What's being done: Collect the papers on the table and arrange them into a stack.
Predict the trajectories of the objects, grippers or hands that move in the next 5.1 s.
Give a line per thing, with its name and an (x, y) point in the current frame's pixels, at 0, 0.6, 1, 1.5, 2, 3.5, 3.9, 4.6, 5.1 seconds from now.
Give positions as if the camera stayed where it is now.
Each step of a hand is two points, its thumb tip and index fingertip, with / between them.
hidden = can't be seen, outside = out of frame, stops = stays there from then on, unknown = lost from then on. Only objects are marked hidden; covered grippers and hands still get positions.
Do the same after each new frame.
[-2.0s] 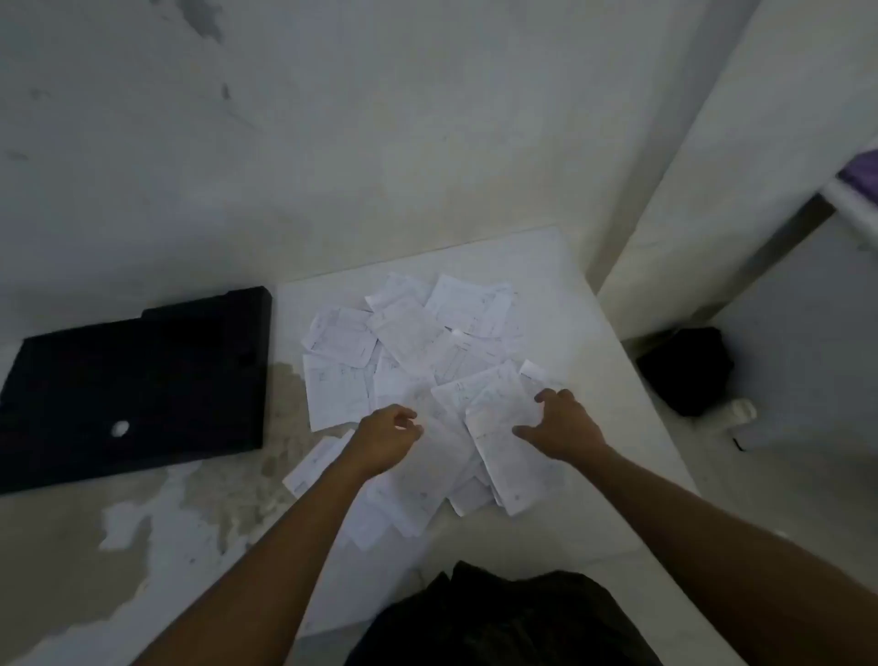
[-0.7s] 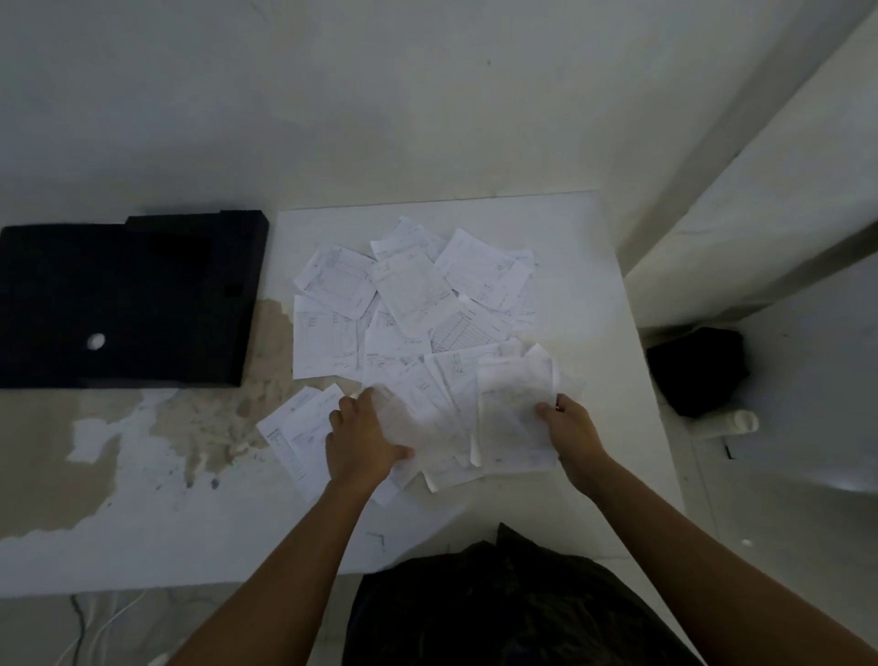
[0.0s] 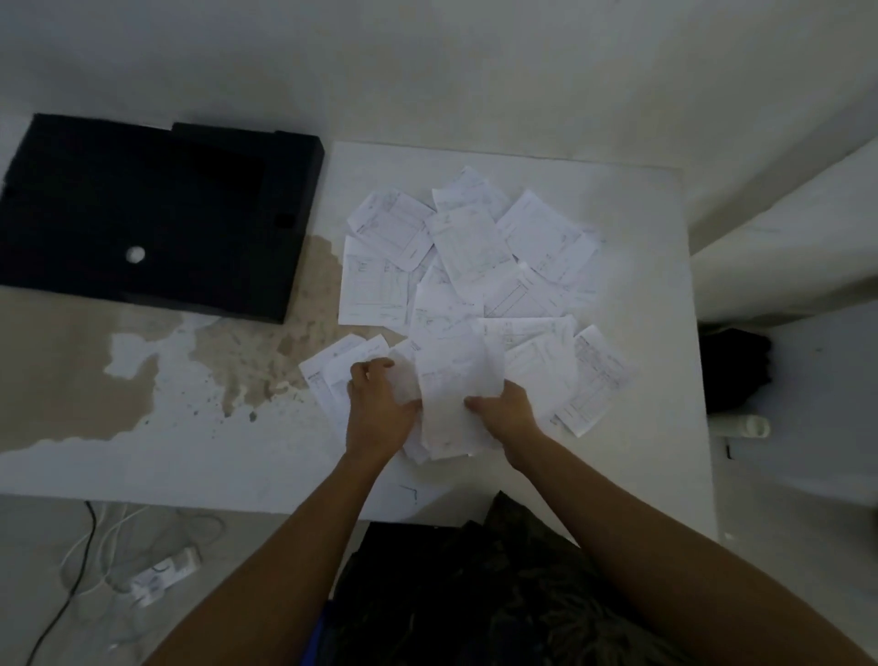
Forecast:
stack of white paper receipts: (460, 393) (455, 343) (408, 357) (397, 362) (391, 362) (400, 354) (423, 339) (409, 355) (384, 325)
left hand: (425, 396)/(392, 362) (409, 339)/(415, 337) (385, 352)/(393, 338) (352, 346)/(355, 333) (367, 344)/(377, 335) (374, 315)/(368, 318) (358, 307)/(375, 325) (372, 321)/(377, 327) (375, 338)/(376, 319)
right hand: (467, 396)/(475, 386) (466, 366)/(483, 348) (429, 382)/(440, 356) (437, 386)/(446, 370) (396, 378)/(416, 361) (411, 354)/(440, 339) (465, 341)/(471, 338) (431, 346)/(440, 336) (493, 327)/(502, 338)

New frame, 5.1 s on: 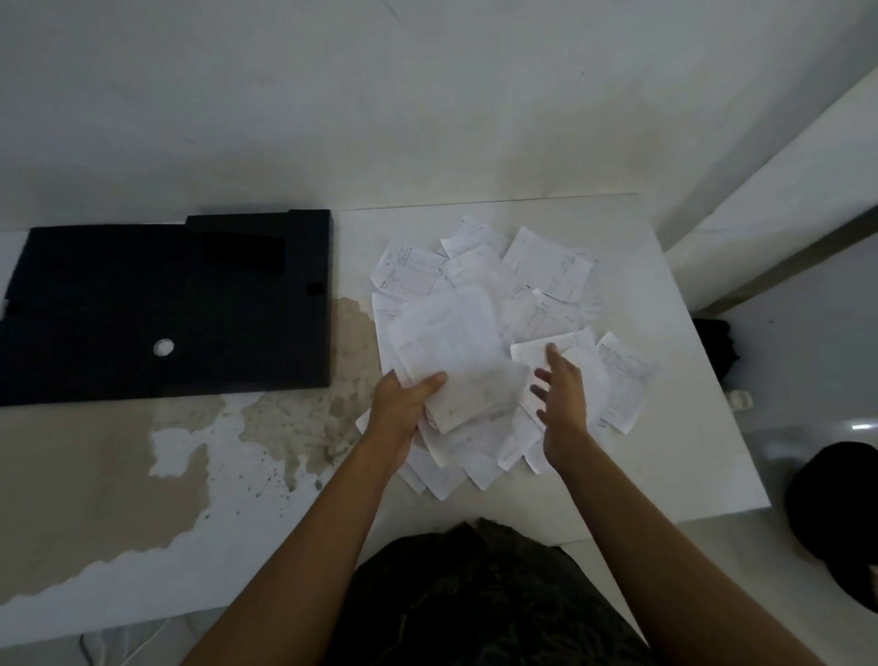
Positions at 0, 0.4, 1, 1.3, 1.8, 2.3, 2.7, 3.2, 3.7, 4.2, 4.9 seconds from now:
stack of white paper receipts: (453, 364) (474, 404) (463, 399) (463, 396) (458, 420) (505, 424) (587, 391) (588, 380) (633, 389) (604, 385) (604, 387)
left hand: (446, 378)/(438, 360) (470, 410)/(464, 386) (448, 408)/(448, 393) (449, 406)/(442, 384) (334, 435)/(341, 434) (473, 426)/(464, 407) (487, 426)/(481, 405) (548, 364)/(534, 340) (536, 385)/(527, 352) (539, 395)/(527, 360) (503, 436)/(465, 408)
right hand: (549, 346)/(549, 357) (528, 321)/(497, 342) (526, 363)/(479, 370) (530, 368)/(495, 366) (475, 426)/(463, 409) (517, 425)/(517, 421) (598, 398)/(598, 397) (601, 397)/(597, 395) (644, 393)/(672, 375) (599, 400)/(640, 359) (603, 389)/(631, 353)

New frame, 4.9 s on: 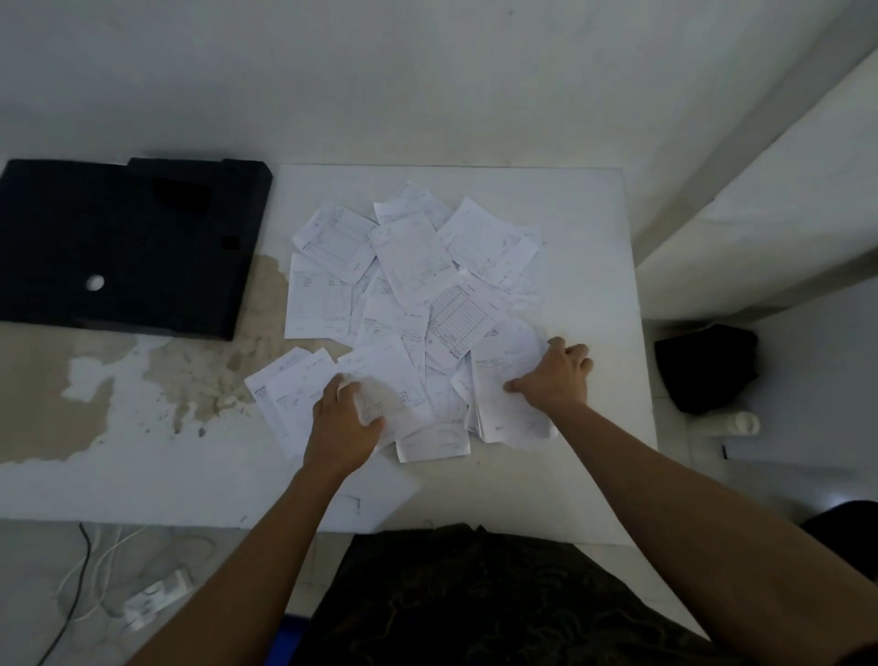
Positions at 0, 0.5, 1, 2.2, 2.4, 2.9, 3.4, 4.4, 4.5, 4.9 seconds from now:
stack of white paper receipts: (510, 384) (508, 382) (586, 342) (475, 348) (465, 363) (478, 384) (361, 429) (336, 424) (319, 434) (289, 436)
left hand: (381, 417)/(353, 383) (381, 417)/(355, 382) (388, 408)/(357, 379) (470, 358)/(460, 351) (459, 376)/(446, 360) (394, 417)/(387, 377) (322, 441)/(318, 403) (226, 439)/(234, 414) (236, 435)/(242, 409) (234, 443)/(248, 417)
right hand: (505, 387)/(551, 352) (517, 379)/(529, 364) (595, 336)/(610, 324) (516, 346)/(498, 351) (501, 369)/(479, 340) (493, 370)/(489, 370) (369, 417)/(382, 417) (344, 415)/(362, 413) (331, 427)/(351, 420) (304, 432)/(315, 409)

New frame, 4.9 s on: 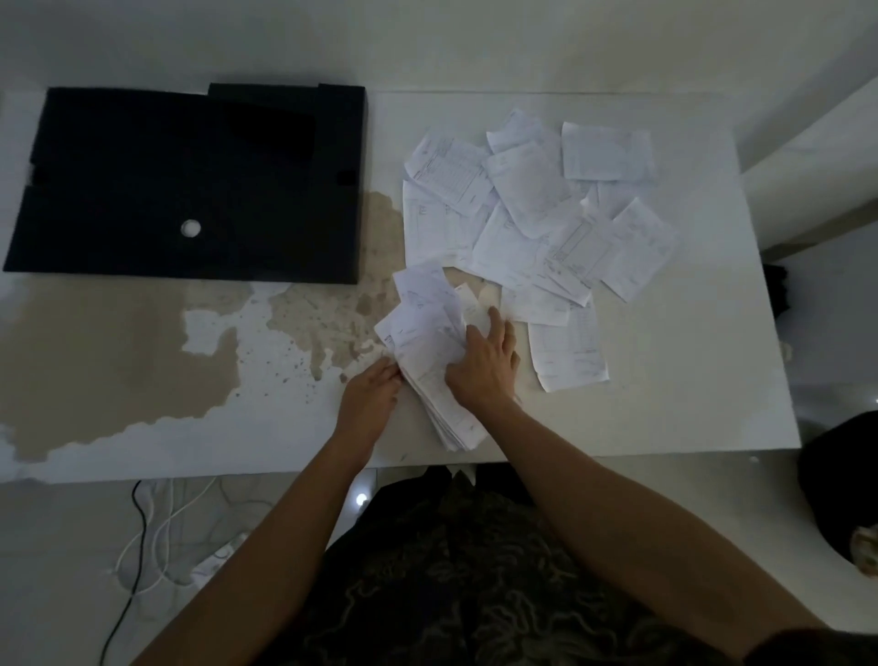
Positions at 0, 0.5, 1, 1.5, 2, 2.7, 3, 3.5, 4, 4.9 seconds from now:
stack of white paper receipts: (440, 373) (434, 373) (436, 362) (444, 337) (452, 304) (457, 269) (455, 297) (451, 321) (454, 319) (424, 289)
left hand: (398, 382)/(398, 357) (394, 394)/(393, 375) (416, 341)/(424, 331) (434, 310)/(438, 305) (442, 276)/(441, 266) (449, 265)/(443, 255) (446, 302)/(444, 283) (432, 299)/(428, 282) (423, 279)/(437, 277) (415, 282)/(410, 266)
right hand: (458, 369)/(461, 346) (453, 361)/(457, 351) (440, 331)/(439, 308) (496, 260)/(504, 300) (505, 252)/(508, 281) (488, 271)/(490, 245) (485, 297)/(480, 277) (490, 251)/(493, 300) (505, 251)/(507, 285) (452, 281)/(448, 274)

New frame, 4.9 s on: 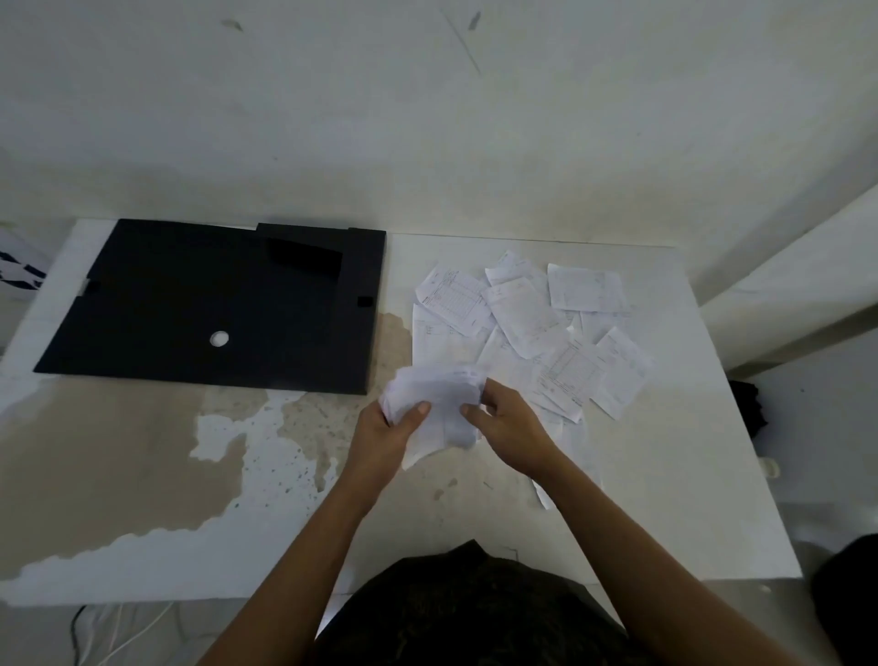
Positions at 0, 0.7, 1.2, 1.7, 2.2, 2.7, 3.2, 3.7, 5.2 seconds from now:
stack of white paper receipts: (435, 408) (420, 422) (437, 434) (558, 445) (558, 456) (642, 482) (651, 485) (677, 420) (609, 401)
left hand: (428, 402)/(424, 388) (428, 435)/(421, 419) (435, 447)/(428, 439) (507, 456)/(497, 449) (516, 468)/(503, 450) (584, 416)/(568, 388) (620, 396)/(576, 411) (586, 421)/(565, 417) (607, 401)/(596, 390)

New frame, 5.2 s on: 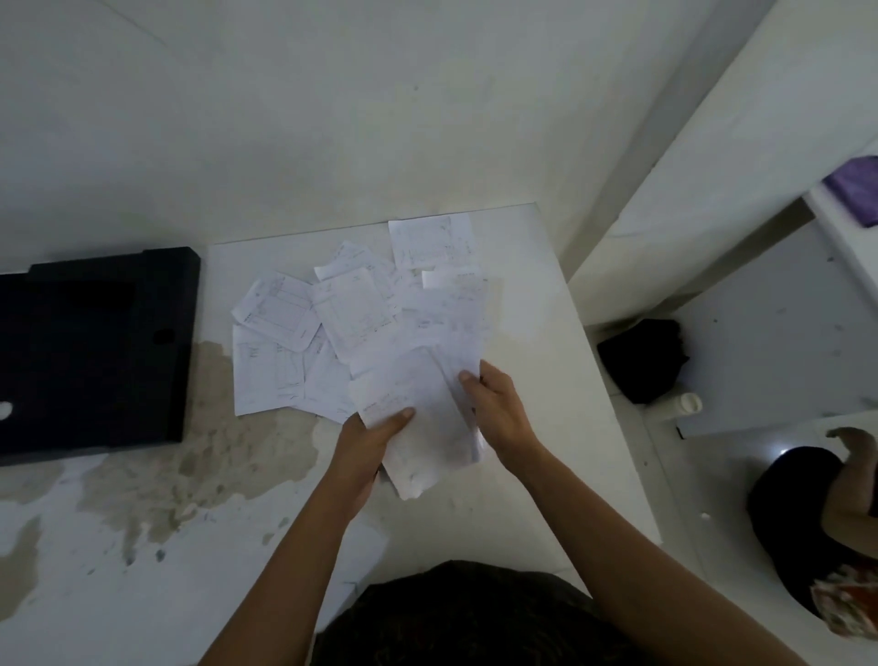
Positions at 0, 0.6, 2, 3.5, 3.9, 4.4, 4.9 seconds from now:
stack of white paper receipts: (418, 409) (425, 399) (380, 433) (329, 311) (288, 330) (276, 337) (283, 348)
left hand: (412, 411)/(407, 397) (410, 424)/(399, 413) (396, 442)/(394, 438) (254, 419)/(246, 401) (259, 377)/(244, 345) (252, 377)/(242, 339) (238, 381)/(227, 347)
right hand: (465, 376)/(450, 372) (454, 418)/(436, 399) (401, 444)/(366, 385) (337, 302)/(354, 310) (297, 322)/(319, 314) (284, 333)/(305, 320) (287, 345)/(307, 346)

